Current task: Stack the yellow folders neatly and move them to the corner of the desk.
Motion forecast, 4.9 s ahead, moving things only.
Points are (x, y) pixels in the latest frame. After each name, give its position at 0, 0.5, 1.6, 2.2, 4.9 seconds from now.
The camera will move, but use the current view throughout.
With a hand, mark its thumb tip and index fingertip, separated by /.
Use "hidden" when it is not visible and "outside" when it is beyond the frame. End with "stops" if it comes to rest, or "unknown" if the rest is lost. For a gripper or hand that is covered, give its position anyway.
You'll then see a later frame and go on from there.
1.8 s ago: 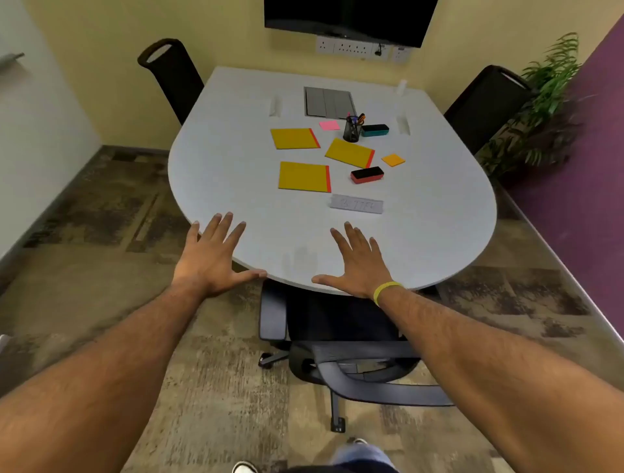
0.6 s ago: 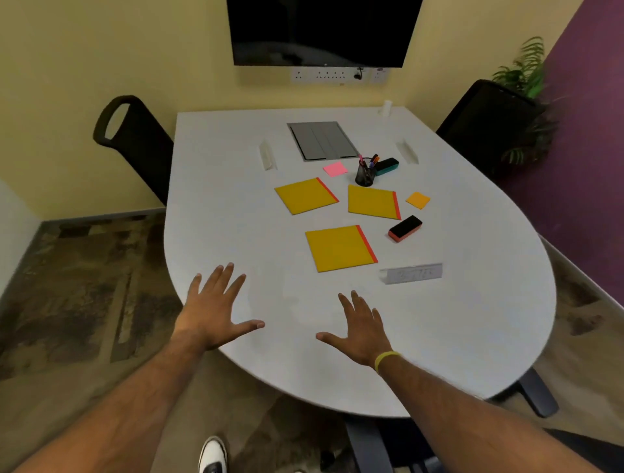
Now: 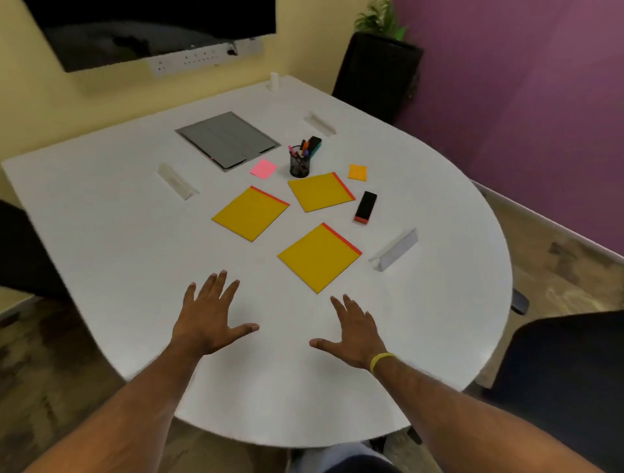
yellow folder with red strip: (320, 257) (320, 257) (319, 253) (253, 210) (249, 207)
left hand: (257, 320)/(234, 275) (278, 264)/(278, 235) (294, 266)/(297, 246) (234, 201)/(236, 197) (234, 194)/(238, 190)
right hand: (312, 340)/(334, 295) (313, 282)/(342, 260) (331, 260)/(334, 258) (278, 215)/(276, 218) unknown

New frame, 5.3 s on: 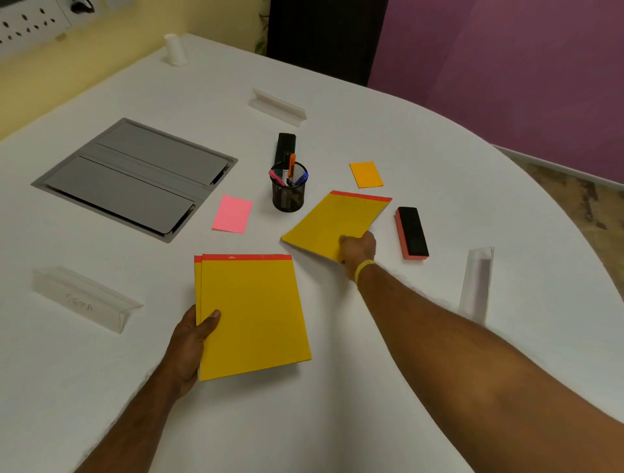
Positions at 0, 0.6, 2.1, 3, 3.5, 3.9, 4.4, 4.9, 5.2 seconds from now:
yellow folder with red strip: (248, 317) (237, 392) hidden hidden hidden hidden hidden hidden hidden
yellow folder with red strip: (253, 313) (250, 379) hidden hidden hidden hidden hidden hidden hidden
yellow folder with red strip: (334, 224) (327, 357) (337, 429) outside outside outside outside outside outside
left hand: (215, 313)/(216, 297) (236, 370)/(240, 353) (314, 404)/(295, 393) outside unknown
right hand: (348, 243)/(354, 236) (365, 383)/(359, 355) (407, 371)/(388, 381) outside unknown

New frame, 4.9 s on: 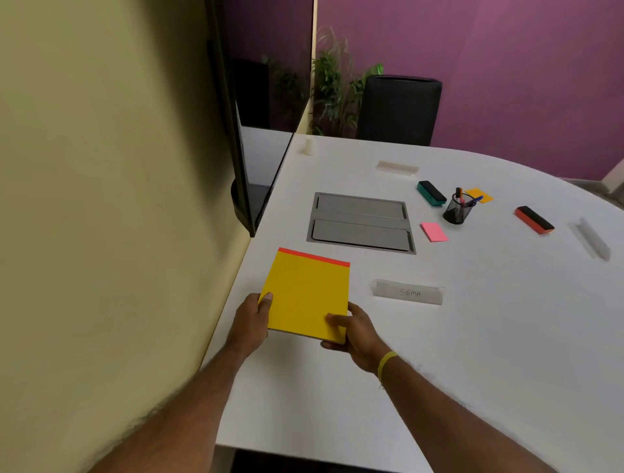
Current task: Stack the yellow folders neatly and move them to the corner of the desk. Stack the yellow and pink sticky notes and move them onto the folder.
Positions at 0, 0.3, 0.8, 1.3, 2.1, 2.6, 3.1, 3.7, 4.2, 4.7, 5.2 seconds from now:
yellow folder with red strip: (307, 295) (288, 285) (281, 271) (274, 264) (266, 257) stops
left hand: (269, 293)/(269, 310) (255, 282)/(253, 297) (259, 268)/(246, 273) (274, 287)/(253, 263) (316, 298)/(298, 265) (439, 373)/(397, 304) (606, 463)/(537, 351) outside/(622, 341) outside/(555, 289) (548, 270)/(499, 250) (511, 238)/(482, 223)
right hand: (328, 318)/(334, 303) (308, 300)/(320, 282) (295, 282)/(306, 271) (285, 278)/(296, 268) (321, 306)/(337, 272) (469, 382)/(487, 320) outside outside outside (571, 281)/(558, 261) (502, 226)/(506, 214)

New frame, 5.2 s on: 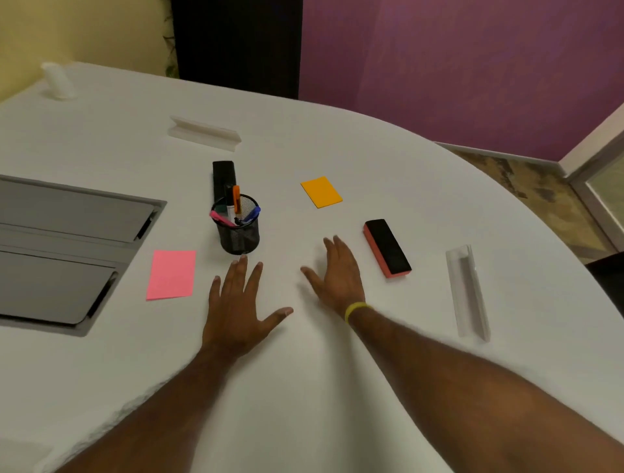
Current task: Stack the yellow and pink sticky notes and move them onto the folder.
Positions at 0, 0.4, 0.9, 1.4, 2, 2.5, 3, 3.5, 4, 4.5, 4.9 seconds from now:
yellow-orange sticky note pad: (321, 192) (321, 192) (314, 194) (308, 240) (133, 301) (87, 305) (78, 316) outside hidden hidden hidden
pink sticky note pad: (172, 274) (172, 274) (172, 274) (172, 274) (172, 274) (171, 268) (133, 290) outside hidden hidden hidden
left hand: (289, 306)/(258, 263) (288, 304)/(261, 265) (286, 305)/(264, 266) (264, 300)/(241, 266) (122, 314)/(91, 285) (70, 319)/(38, 291) (47, 335)/(21, 302) outside unknown
right hand: (304, 266)/(328, 238) (309, 213)/(331, 192) (311, 210)/(328, 196) (313, 259)/(319, 243) (179, 299)/(202, 289) (147, 283)/(205, 271) (113, 302)/(133, 289) outside unknown

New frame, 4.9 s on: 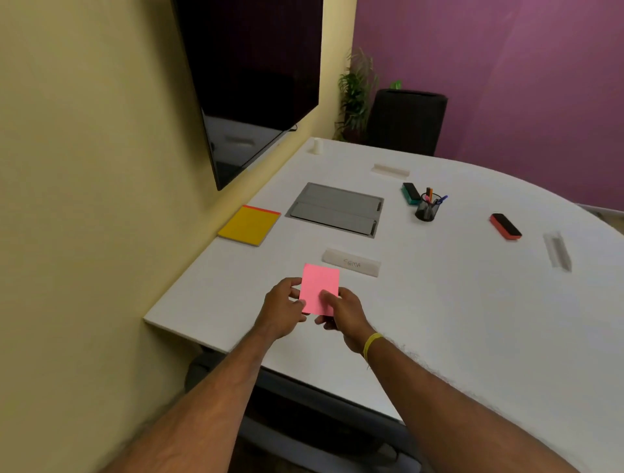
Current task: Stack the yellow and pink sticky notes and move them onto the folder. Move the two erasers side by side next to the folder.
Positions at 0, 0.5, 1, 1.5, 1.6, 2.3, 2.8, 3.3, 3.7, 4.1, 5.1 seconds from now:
pink sticky note pad: (320, 289) (285, 273) (270, 259) (253, 228) (254, 224) (251, 219) stops
left hand: (299, 300)/(297, 279) (258, 280)/(249, 268) (232, 266)/(228, 248) (231, 256)/(227, 244) (231, 256)/(226, 244) (245, 246)/(244, 229) (287, 271)/(288, 238) (348, 319)/(342, 265) (394, 341)/(392, 277) (484, 359)/(474, 292) (553, 296)/(516, 260)
right hand: (324, 294)/(323, 291) (292, 284)/(292, 280) (265, 261)/(269, 260) (249, 225)/(254, 228) (249, 218)/(255, 223) (272, 252)/(288, 241) (311, 297)/(345, 271) (388, 359)/(423, 318) (438, 397)/(483, 350) (521, 405)/(564, 366) (579, 326)/(584, 300)

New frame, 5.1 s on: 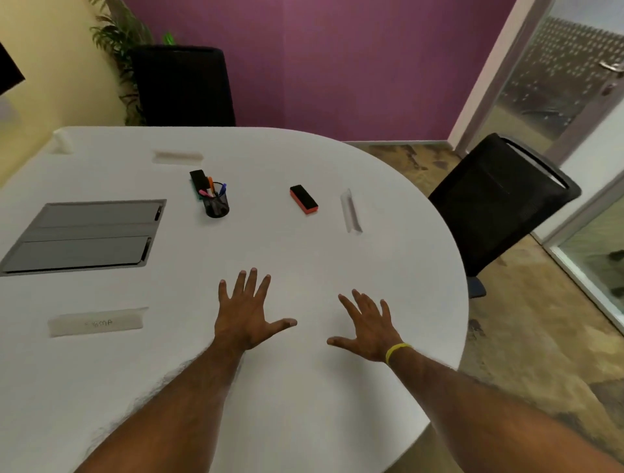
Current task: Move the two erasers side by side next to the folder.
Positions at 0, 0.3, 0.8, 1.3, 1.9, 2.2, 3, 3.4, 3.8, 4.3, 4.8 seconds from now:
red and black eraser: (303, 199) (303, 199) (303, 199) (302, 198) (249, 220) (225, 238) (204, 245) (204, 239) (207, 237) (234, 243) (275, 294)
teal and black eraser: (199, 182) (199, 182) (199, 182) (199, 182) (199, 182) (199, 182) (199, 182) (197, 180) (203, 175) (257, 180) (296, 273)
left hand: (295, 316)/(266, 272) (294, 282)/(262, 252) (296, 243)/(261, 230) (287, 228)/(256, 215) (242, 213)/(245, 218) (213, 227)/(217, 232) (188, 236)/(198, 232) (188, 231)/(199, 226) (190, 228)/(200, 223) (217, 233)/(230, 231) (258, 284)/(270, 280)
right hand: (330, 337)/(343, 292) (322, 295)/(328, 261) (308, 227)/(312, 205) (300, 208)/(303, 191) (254, 226)/(250, 214) (234, 225)/(233, 218) (210, 184)/(215, 175) (192, 187)/(193, 177) (208, 187)/(204, 173) (259, 193)/(259, 174) (293, 289)/(298, 262)

